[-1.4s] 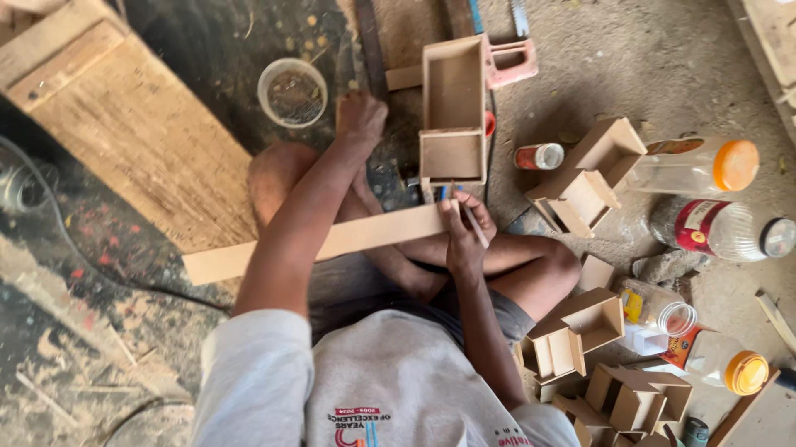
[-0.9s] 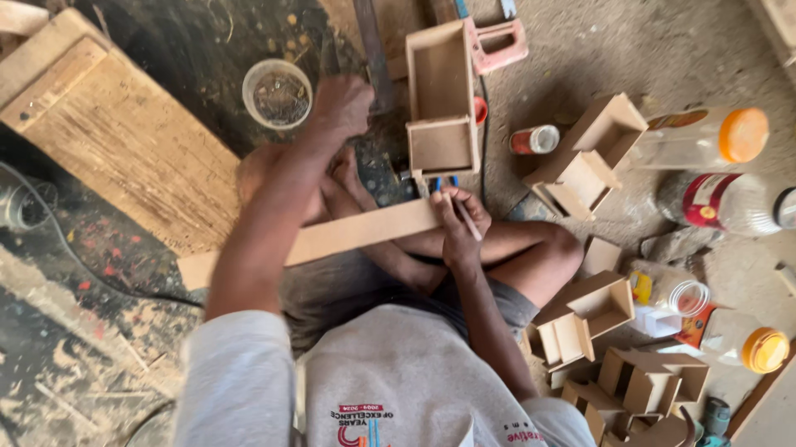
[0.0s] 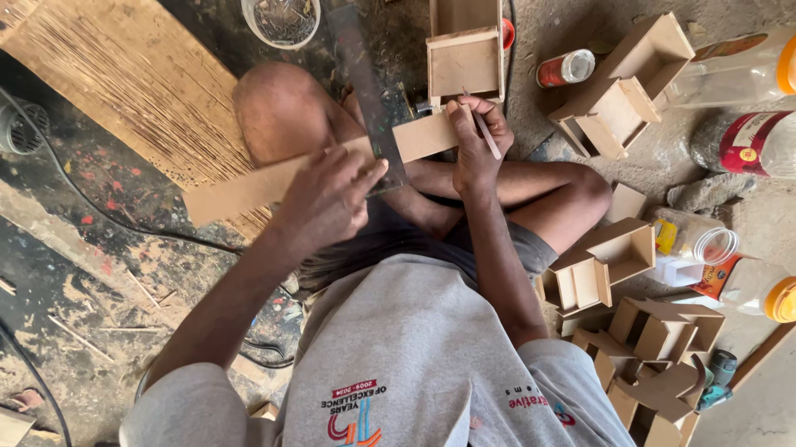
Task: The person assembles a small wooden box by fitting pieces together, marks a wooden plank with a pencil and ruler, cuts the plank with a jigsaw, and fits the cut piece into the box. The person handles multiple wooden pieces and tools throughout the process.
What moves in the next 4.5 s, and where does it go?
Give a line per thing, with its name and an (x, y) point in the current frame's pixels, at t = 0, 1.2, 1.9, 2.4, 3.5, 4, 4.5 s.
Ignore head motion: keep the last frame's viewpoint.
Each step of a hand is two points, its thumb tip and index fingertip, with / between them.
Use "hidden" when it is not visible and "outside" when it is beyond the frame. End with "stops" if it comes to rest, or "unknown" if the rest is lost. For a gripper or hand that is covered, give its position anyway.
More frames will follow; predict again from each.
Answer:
long thin MDF strip: (311, 170) (313, 173) (313, 173) (314, 173) (233, 180) stops
dark metal try square: (371, 106) (366, 103) (366, 103) (367, 102) (295, 101) stops
pencil: (484, 129) (483, 129) (482, 129) (483, 129) (377, 179) (376, 180) (370, 159)
left hand: (360, 205)/(381, 163) (368, 203)/(394, 152) (369, 203)/(396, 153) (372, 202)/(396, 151) (309, 204)/(319, 144) stops
right hand: (456, 107)/(463, 102) (453, 106)/(459, 103) (453, 107)/(460, 102) (454, 108)/(461, 102) (361, 173)/(359, 157) (361, 173)/(360, 159) (353, 152)/(352, 136)

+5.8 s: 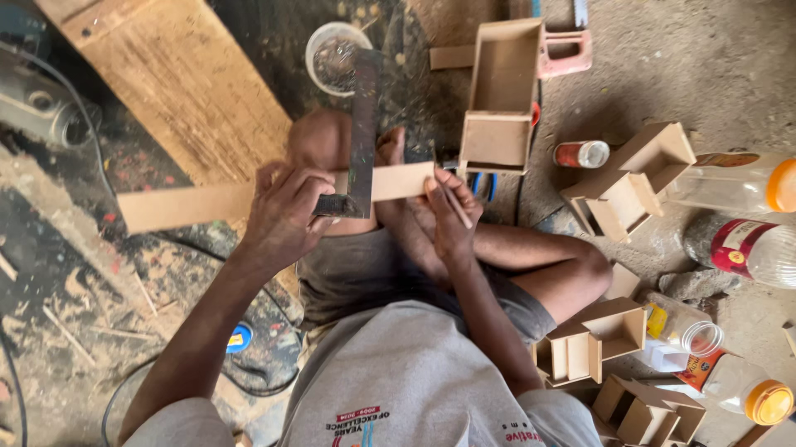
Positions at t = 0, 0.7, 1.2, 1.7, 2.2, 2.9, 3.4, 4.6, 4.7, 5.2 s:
long thin MDF strip: (279, 196) (279, 196) (306, 192) outside (199, 101) stops
dark metal try square: (363, 143) (423, 2) outside stops
pencil: (454, 204) (465, 201) (465, 182) (378, 198) (401, 158) (380, 117) (365, 112) (365, 112) (365, 112) hidden
teal handheld power saw: (31, 102) (31, 102) (31, 102) (31, 102) (31, 102) (31, 102) (13, 72) (197, 247) (219, 242) (262, 181)
left hand: (336, 217)/(331, 190) (396, 44)/(399, 33) (381, 178)/(363, 150) outside (170, 119)/(170, 123) (128, 133)/(120, 149) outside (168, 265)/(153, 254) (208, 262)/(186, 245) (176, 216)/(117, 194)
right hand: (434, 183)/(434, 171) (439, 193)/(439, 183) (455, 167)/(455, 156) (411, 146)/(386, 137) (420, 136)/(419, 116) (415, 132)/(409, 89) (428, 144)/(437, 112) (233, 218)/(232, 199) (231, 205)/(228, 210) (267, 185)/(264, 183)

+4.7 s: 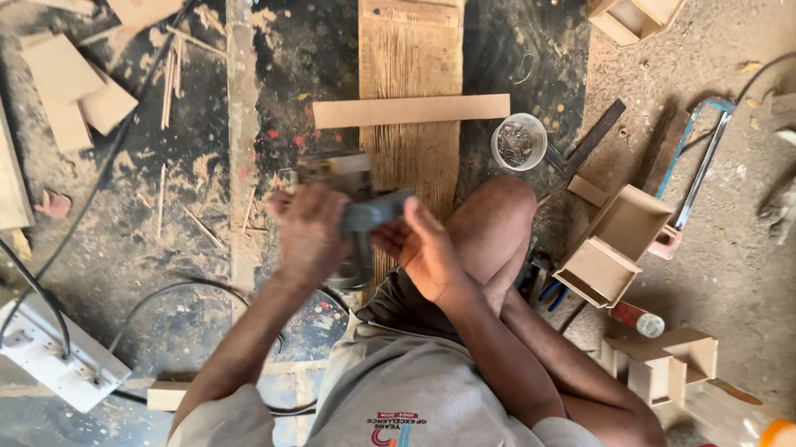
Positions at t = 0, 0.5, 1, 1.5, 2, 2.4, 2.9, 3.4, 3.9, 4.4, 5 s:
long thin MDF strip: (412, 110) (412, 110) (408, 104) (393, 42) (396, 37) stops
teal handheld power saw: (338, 214) (408, 191) (408, 210) (413, 216) (419, 168) (422, 85) (411, 69) (414, 67) stops
left hand: (336, 227)/(343, 206) (357, 181)/(334, 139) (340, 93)/(331, 83) (320, 14)/(309, 16) (321, 14)/(312, 18) (320, 15)/(311, 20) (328, 21)/(314, 18) (330, 17)/outside stops
right hand: (417, 203)/(396, 203) (446, 206)/(437, 202) (448, 212)/(440, 208) (464, 207)/(449, 211) (448, 170)/(451, 160) (429, 96)/(438, 79) (412, 93)/(418, 79) (420, 89)/(427, 85) (422, 93)/(429, 88) stops

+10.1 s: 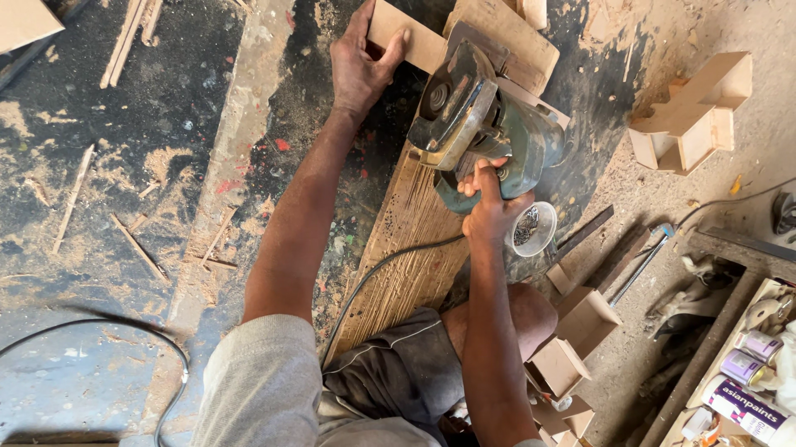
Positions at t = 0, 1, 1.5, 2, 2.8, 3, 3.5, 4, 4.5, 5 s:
teal handheld power saw: (481, 119) (484, 114) (486, 113) (487, 110) (489, 107) (489, 105) (489, 102) (491, 99) (492, 96) (494, 92)
right hand: (482, 166)/(493, 163) (486, 161)/(496, 158) (488, 159)/(497, 156) (489, 157)/(499, 154) (490, 152)/(501, 149) (490, 151)/(502, 148) (490, 148)/(503, 145) (492, 144)/(504, 142) (494, 142)/(506, 139) (496, 136)/(508, 134)

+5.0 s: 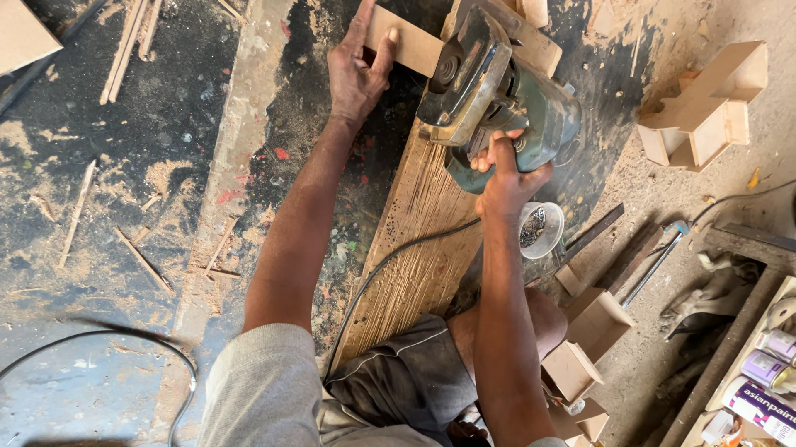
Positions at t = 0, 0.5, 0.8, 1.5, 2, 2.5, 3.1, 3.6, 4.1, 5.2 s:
long thin MDF strip: (468, 73) hidden hidden hidden (515, 102) stops
teal handheld power saw: (494, 93) (491, 87) (493, 86) (512, 128) (518, 251) (350, 109) (363, 52) (363, 31) (369, 40) (369, 40)
small rectangular MDF piece: hidden (407, 41) (408, 41) (398, 34) (261, 125) (228, 163) (230, 158) (233, 156) (244, 182) (537, 426)
left hand: (405, 12)/outside (405, 6)/outside (403, 10)/outside (381, 8)/outside (266, 136)/(240, 119) (218, 172)/(193, 153) (215, 171)/(196, 154) (215, 167)/(201, 152) (221, 198)/(223, 181) (513, 405)/(522, 385)
right hand: (498, 138)/(509, 135) (502, 133)/(513, 129) (503, 130)/(515, 126) (526, 160)/(559, 142) (540, 266)/(553, 258) (420, 95)/(424, 96) (445, 6)/(442, 14) outside/(439, 11) (536, 271)/(515, 239) (599, 420)/(573, 422)

